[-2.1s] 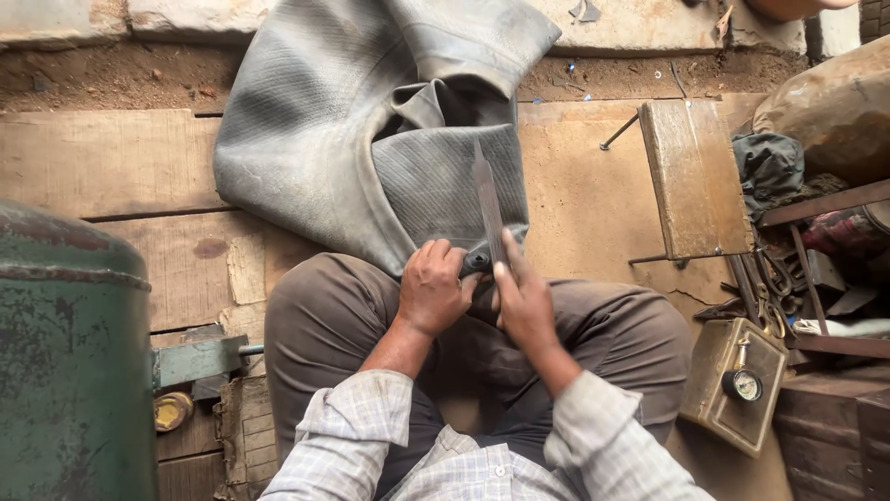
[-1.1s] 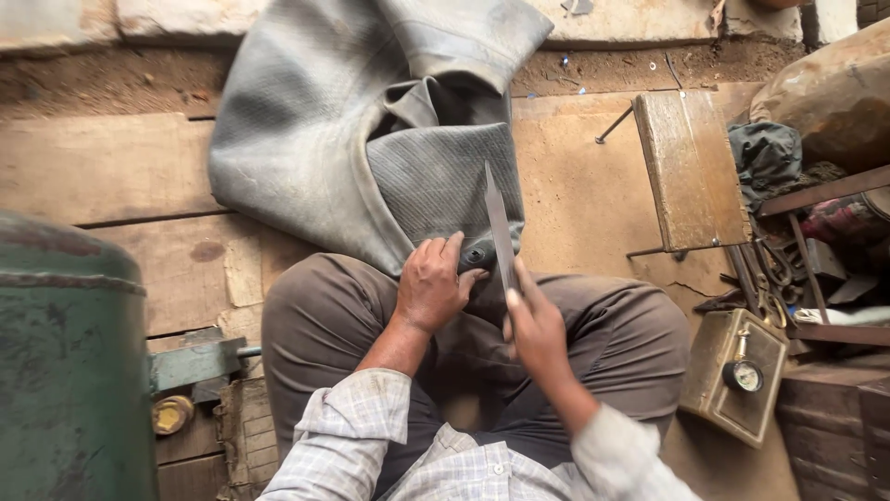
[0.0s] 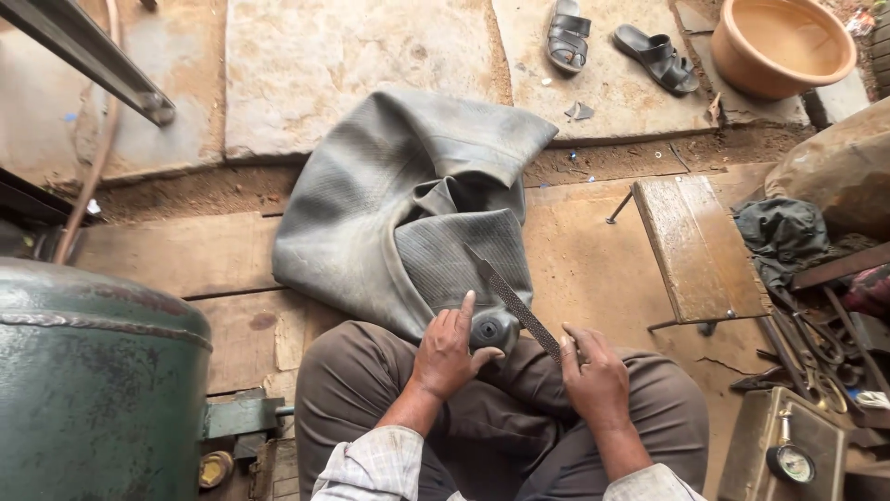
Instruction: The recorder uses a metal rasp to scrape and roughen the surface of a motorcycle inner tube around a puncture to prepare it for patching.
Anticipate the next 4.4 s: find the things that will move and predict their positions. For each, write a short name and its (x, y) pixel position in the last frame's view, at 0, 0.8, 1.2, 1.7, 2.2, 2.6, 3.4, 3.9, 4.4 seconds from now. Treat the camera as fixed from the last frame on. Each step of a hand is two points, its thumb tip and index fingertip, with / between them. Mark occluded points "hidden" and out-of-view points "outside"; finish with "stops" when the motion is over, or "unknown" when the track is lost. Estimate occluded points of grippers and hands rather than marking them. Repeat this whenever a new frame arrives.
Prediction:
smartphone in orange case: hidden hidden hidden hidden hidden (630, 427) (690, 439) (691, 435) (691, 431)
left hand: (501, 358)/(468, 290) (495, 396)/(481, 382) (424, 320)/(398, 304) (432, 321)/(408, 317) (430, 322)/(406, 319) (432, 321)/(410, 307) stops
right hand: (564, 339)/(567, 324) (580, 331)/(579, 321) (527, 359)/(520, 346) unknown

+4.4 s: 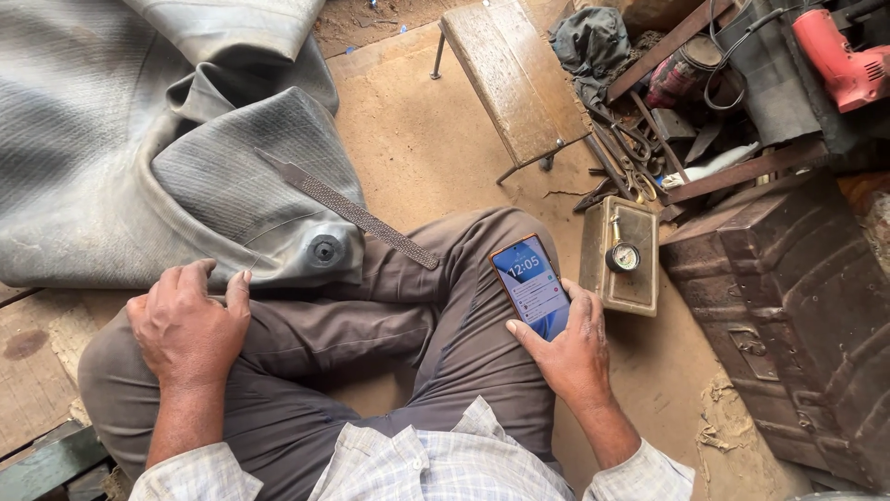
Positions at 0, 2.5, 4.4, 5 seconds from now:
smartphone in orange case: (534, 289) (527, 299) (617, 442) (774, 307)
left hand: (246, 278)/(208, 271) (247, 292)/(213, 278) (536, 427)/(523, 390) (526, 423)/(520, 394)
right hand: (512, 326)/(567, 281) (521, 328)/(524, 320) (658, 482)/(615, 437) (832, 344)/(775, 263)

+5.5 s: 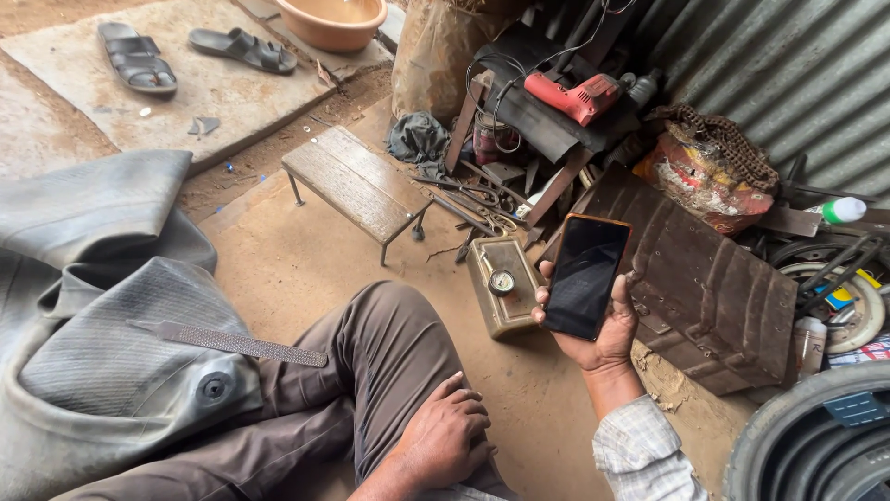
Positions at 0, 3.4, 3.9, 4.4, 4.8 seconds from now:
left hand: (492, 451)/(486, 428) (542, 496)/(546, 481) outside/(535, 477) outside/(529, 495) (252, 396)/(265, 390)

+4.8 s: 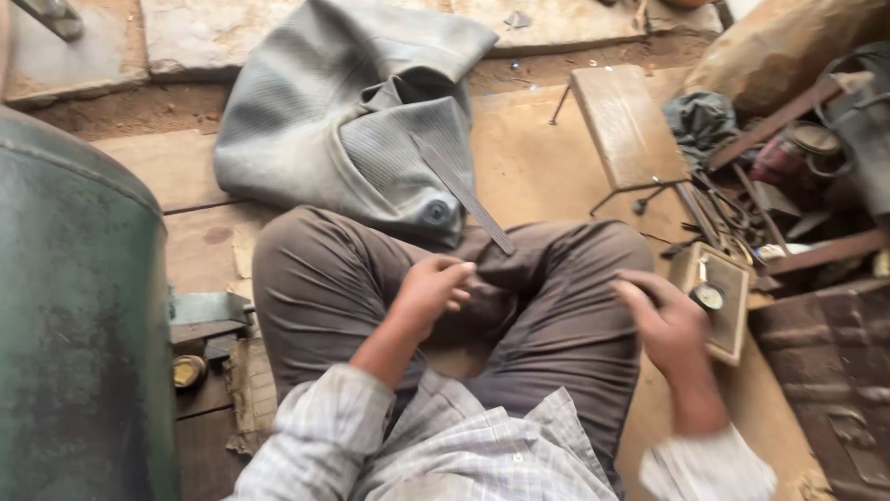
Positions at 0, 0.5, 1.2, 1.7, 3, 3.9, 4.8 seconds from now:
metal rasp: (464, 198) (435, 201) (436, 196) (440, 194) (405, 219) (373, 198) (417, 235)
gray rubber inner tube: (355, 117) (341, 107) (355, 86) (353, 90) (312, 107) (301, 117) (296, 121)
left hand: (471, 267)/(469, 270) (400, 234)/(411, 243) (404, 232)/(414, 238) (406, 232)/(417, 233) (403, 250)/(414, 249) (383, 238)/(403, 252) (384, 244)/(387, 277)
right hand: (623, 288)/(622, 276) (468, 238)/(474, 230) (467, 237)/(473, 244) (470, 231)/(476, 239) (435, 267)/(434, 237) (408, 252)/(406, 222) (450, 288)/(446, 256)

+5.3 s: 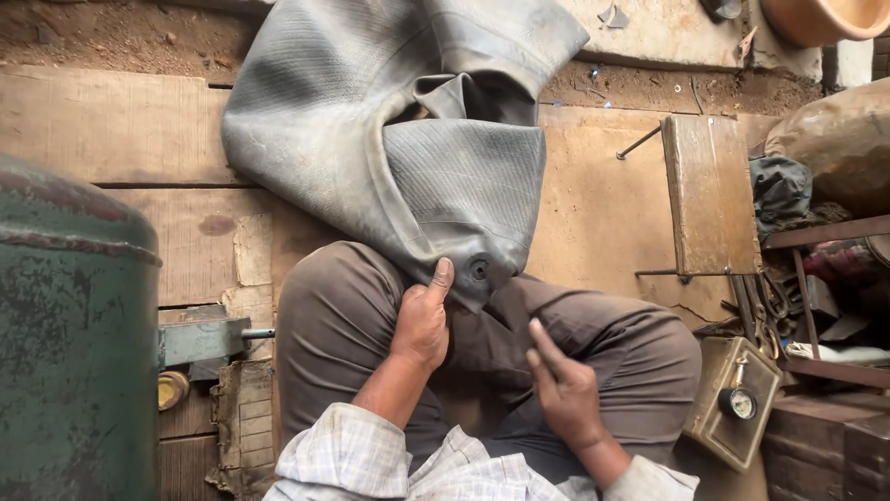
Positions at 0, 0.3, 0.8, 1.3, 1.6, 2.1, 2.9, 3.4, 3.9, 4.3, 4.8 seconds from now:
metal rasp: (515, 309) (451, 237) (459, 238) (489, 266) (488, 294) (465, 262) (510, 298) (483, 288) (461, 247) (480, 247) (492, 279)
gray rubber inner tube: (395, 122) (404, 129) (409, 118) (422, 119) (423, 125) (427, 117) (418, 119) (410, 119) (418, 123) (411, 123) (404, 122)
left hand: (440, 270)/(435, 304) (448, 267)/(457, 295) (450, 267)/(458, 292) (454, 264)/(473, 273) (453, 266)/(470, 275) (452, 263)/(468, 277) (455, 262)/(470, 271) (447, 266)/(464, 276) (450, 266)/(467, 281) (452, 265)/(464, 287) (446, 266)/(465, 278)
right hand: (529, 355)/(534, 320) (481, 295)/(483, 258) (486, 299)/(490, 264) (511, 320)/(517, 284) (514, 340)/(517, 309) (496, 306)/(494, 274) (531, 347)/(533, 315) (503, 340)/(508, 305) (483, 304)/(489, 270) (497, 305)/(503, 271) (512, 339)/(516, 303)

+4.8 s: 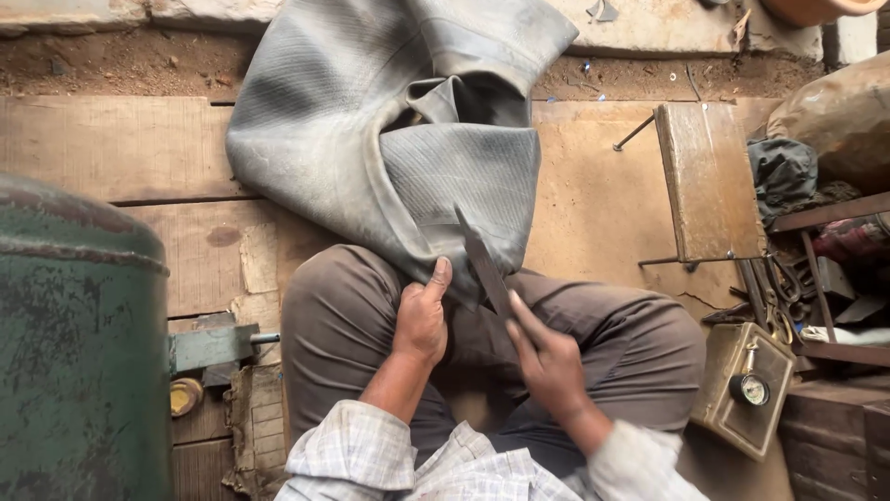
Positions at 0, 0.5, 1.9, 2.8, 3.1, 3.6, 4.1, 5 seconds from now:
metal rasp: (487, 273) (514, 298) (441, 246) (517, 275) (463, 227) (498, 226) (492, 247) (479, 268)
gray rubber inner tube: (392, 122) (400, 123) stops
left hand: (441, 262)/(460, 273) (444, 261)/(467, 269) (439, 259)/(458, 266) (445, 258)/(464, 271) (453, 256)/(469, 259) (457, 259)/(469, 255) stops
right hand: (510, 332)/(512, 296) (534, 343)/(536, 309) (482, 292)/(479, 263) (545, 317)/(541, 288) (489, 282)/(494, 249) (513, 288)/(521, 252) (512, 303)/(518, 269) (498, 324)/(506, 289)

